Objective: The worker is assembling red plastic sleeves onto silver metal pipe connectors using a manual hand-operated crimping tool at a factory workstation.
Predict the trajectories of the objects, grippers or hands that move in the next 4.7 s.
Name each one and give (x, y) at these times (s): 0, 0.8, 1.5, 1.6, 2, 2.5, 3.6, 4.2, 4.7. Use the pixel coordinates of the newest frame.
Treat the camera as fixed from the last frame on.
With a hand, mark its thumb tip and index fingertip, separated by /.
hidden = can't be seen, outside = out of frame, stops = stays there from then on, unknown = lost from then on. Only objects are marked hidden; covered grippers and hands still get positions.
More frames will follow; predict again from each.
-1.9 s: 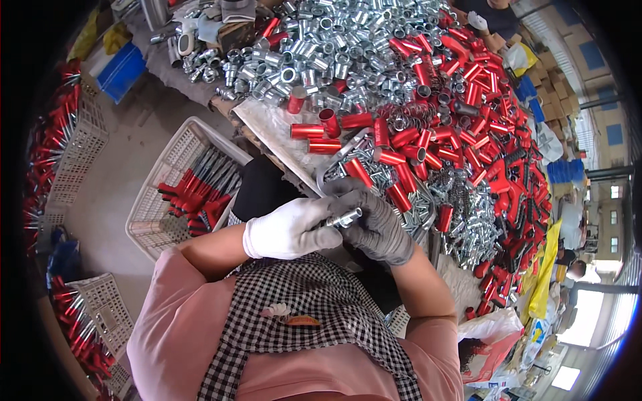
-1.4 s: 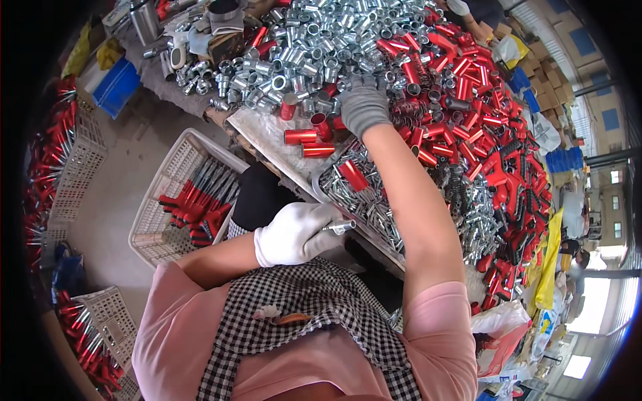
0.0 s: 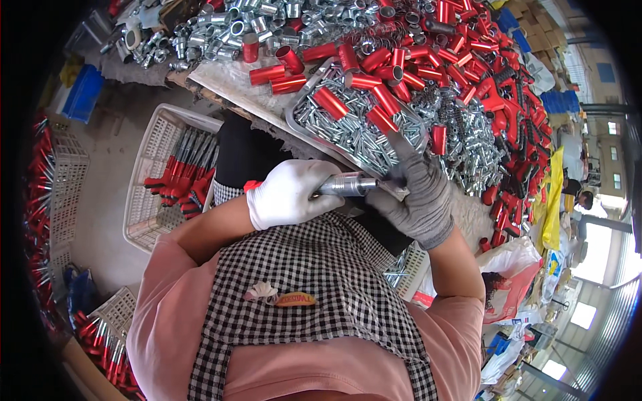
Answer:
steel tool with red pistol grip: (306, 187) (311, 192) (287, 169) (287, 179) (347, 200) (345, 220) hidden hidden (322, 182)
silver threaded collar: (346, 184) (347, 192) (225, 160) (219, 148) hidden hidden hidden hidden hidden
left hand: (338, 205)/(337, 178) (339, 209)/(340, 180) (298, 179)/(285, 183) (283, 177)/(287, 188) (326, 177)/(339, 175) (349, 186)/(358, 194) (359, 194)/(358, 199) (340, 208)/(338, 209) (260, 128)/(273, 128)
right hand: (366, 189)/(383, 141) (351, 215)/(355, 175) (335, 226)/(334, 180) (354, 218)/(333, 184) (386, 221)/(363, 214) (350, 204)/(346, 203) (363, 156)/(365, 147) (340, 206)/(336, 196) (361, 206)/(341, 197)

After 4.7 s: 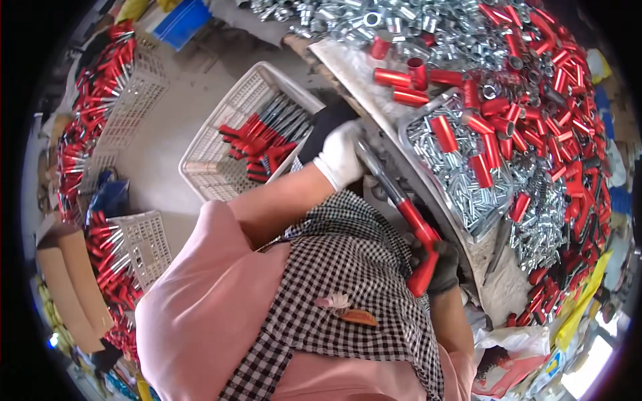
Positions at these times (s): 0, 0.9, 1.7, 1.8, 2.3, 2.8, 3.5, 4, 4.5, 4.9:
steel tool with red pistol grip: (401, 203) (252, 142) hidden hidden hidden hidden hidden hidden hidden hidden
metal tray of pins: (459, 165) (459, 165) (459, 165) (459, 165) (457, 161) (457, 162) (476, 174) stops
left hand: (361, 126)/(373, 131) (263, 153)/(260, 148) (367, 148)/(373, 148) (395, 169)/(403, 172) (456, 187)/(462, 183) (443, 56)/(446, 50) (452, 141)/(467, 133) (450, 143)/(464, 133) (450, 130)/(460, 124) (456, 139)/(460, 134)
right hand: (428, 240)/(412, 223) (390, 225)/(390, 216) (467, 218)/(466, 200) (493, 211)/(496, 196) (476, 218)/(487, 211) (471, 221)/(485, 218) (547, 132)/(554, 124) (545, 145)/(553, 137) (450, 291)/(457, 293) (382, 296)/(385, 307)

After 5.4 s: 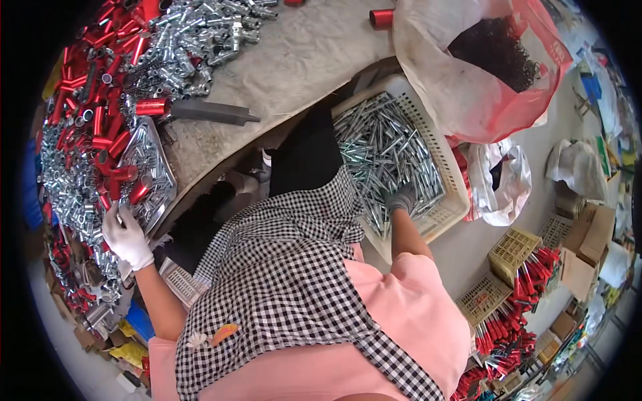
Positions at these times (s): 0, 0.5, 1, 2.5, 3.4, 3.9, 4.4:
bunch of steel rods: hidden hidden hidden (415, 159) (444, 152) (108, 63) (114, 101)
left hand: (120, 208)/(114, 204) (116, 213)/(114, 211) (115, 213)/(112, 210) (114, 216)/(112, 214) (127, 205)/(125, 206) (128, 213)/(118, 215) (149, 219)/(130, 215)
right hand: (379, 189)/(412, 182) (406, 181)/(434, 162) (403, 180)/(423, 154) (404, 177)/(416, 153) (442, 191)/(439, 160) outside/(166, 3) outside

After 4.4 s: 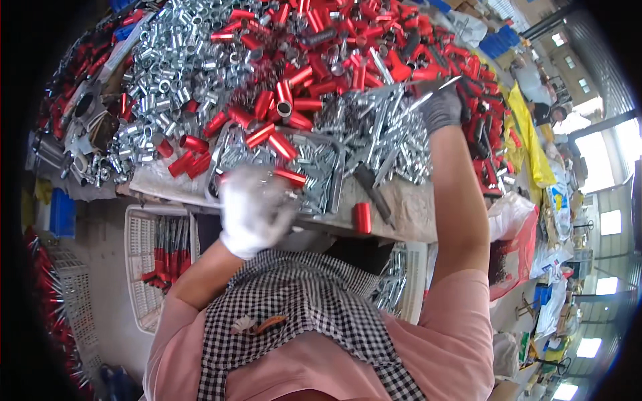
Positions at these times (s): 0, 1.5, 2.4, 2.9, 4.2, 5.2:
steel firing rod: (433, 92) (394, 200) (337, 187) (316, 179) (297, 213) hidden
left hand: (289, 206)/(289, 190) (326, 191)/(328, 168) (295, 160)/(298, 158) (292, 157)/(298, 140) (230, 236)/(211, 213) (256, 220)/(249, 212)
right hand: (417, 88)/(422, 89) (409, 199)/(412, 184) (343, 190)/(338, 179) (324, 205)/(316, 176) (292, 216)/(292, 197) (324, 207)/(326, 206)

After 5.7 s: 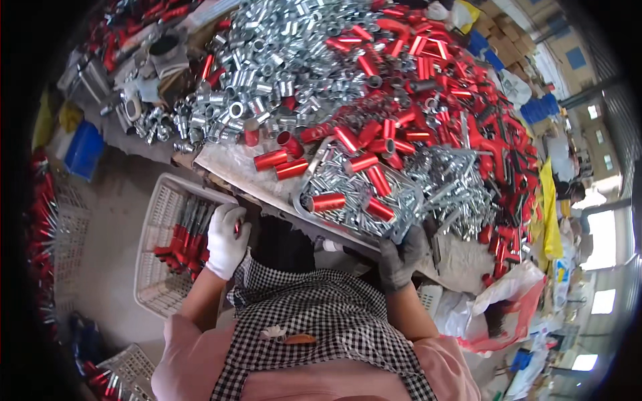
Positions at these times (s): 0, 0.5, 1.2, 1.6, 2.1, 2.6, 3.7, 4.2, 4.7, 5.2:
steel firing rod: hidden (430, 232) (424, 235) (426, 234) (420, 244) (437, 226) (425, 246) (414, 268) (412, 255) (410, 242)
red cylindrical sleeve: (238, 228) (397, 189) (416, 195) stops
slim silver tube: hidden hidden hidden (447, 108) (418, 227) (438, 202) (417, 224) (405, 262) (405, 247) (401, 225)
left hand: (246, 225)/(243, 212) (390, 202)/(415, 187) (416, 87)/(410, 82) (453, 103)/(447, 92) (420, 236)/(423, 222) (458, 134)/(447, 136) (420, 177)/(422, 167) (388, 266)/(404, 252) (397, 252)/(403, 241) (444, 173)/(442, 159)
right hand: (385, 241)/(396, 225) (420, 239)/(427, 226) (420, 243)/(420, 228) (422, 244)/(422, 230) (413, 257)/(425, 214) (432, 232)/(428, 212) (419, 252)/(424, 233) (395, 271)/(411, 239) (388, 260)/(404, 231) (401, 243)/(404, 230)

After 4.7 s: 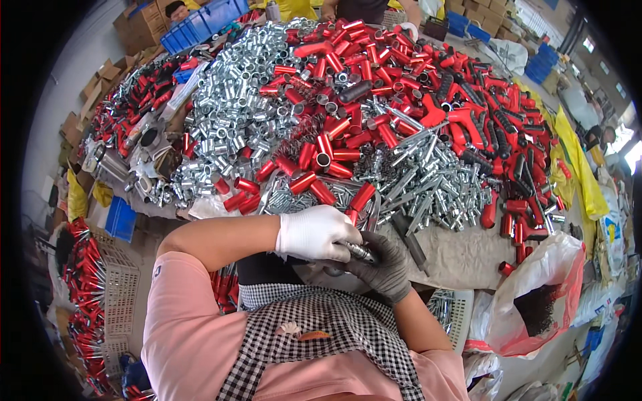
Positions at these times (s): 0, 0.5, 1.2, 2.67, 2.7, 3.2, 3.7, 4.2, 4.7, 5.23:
steel firing rod: (373, 259) (380, 246) (382, 247) (393, 241) (395, 242) (398, 230) (375, 275) (360, 297) hidden hidden
slim silver tube: (359, 252) (364, 230) (366, 232) (386, 222) (387, 222) (392, 214) (355, 260) hidden hidden hidden
large steel barrel: hidden hidden hidden (384, 111) (382, 115) (326, 179) (293, 226) (318, 282) (326, 278) (342, 273)
left hand: (344, 257)/(353, 246) (388, 165)/(390, 152) (413, 120)/(410, 107) (364, 103)/(372, 88) (361, 102)/(366, 92) (326, 180)/(340, 165) (277, 209)/(277, 186) (297, 273)/(304, 270) (322, 257)/(329, 256) (326, 211)/(333, 208)
right hand: (346, 267)/(359, 235) (366, 249)/(372, 235) (366, 250)/(372, 237) (383, 238)/(388, 229) (384, 238)/(388, 229) (389, 233)/(393, 224) (364, 282)/(371, 266) (342, 305)/(347, 288) (333, 301)/(339, 276) (348, 295)/(354, 274)

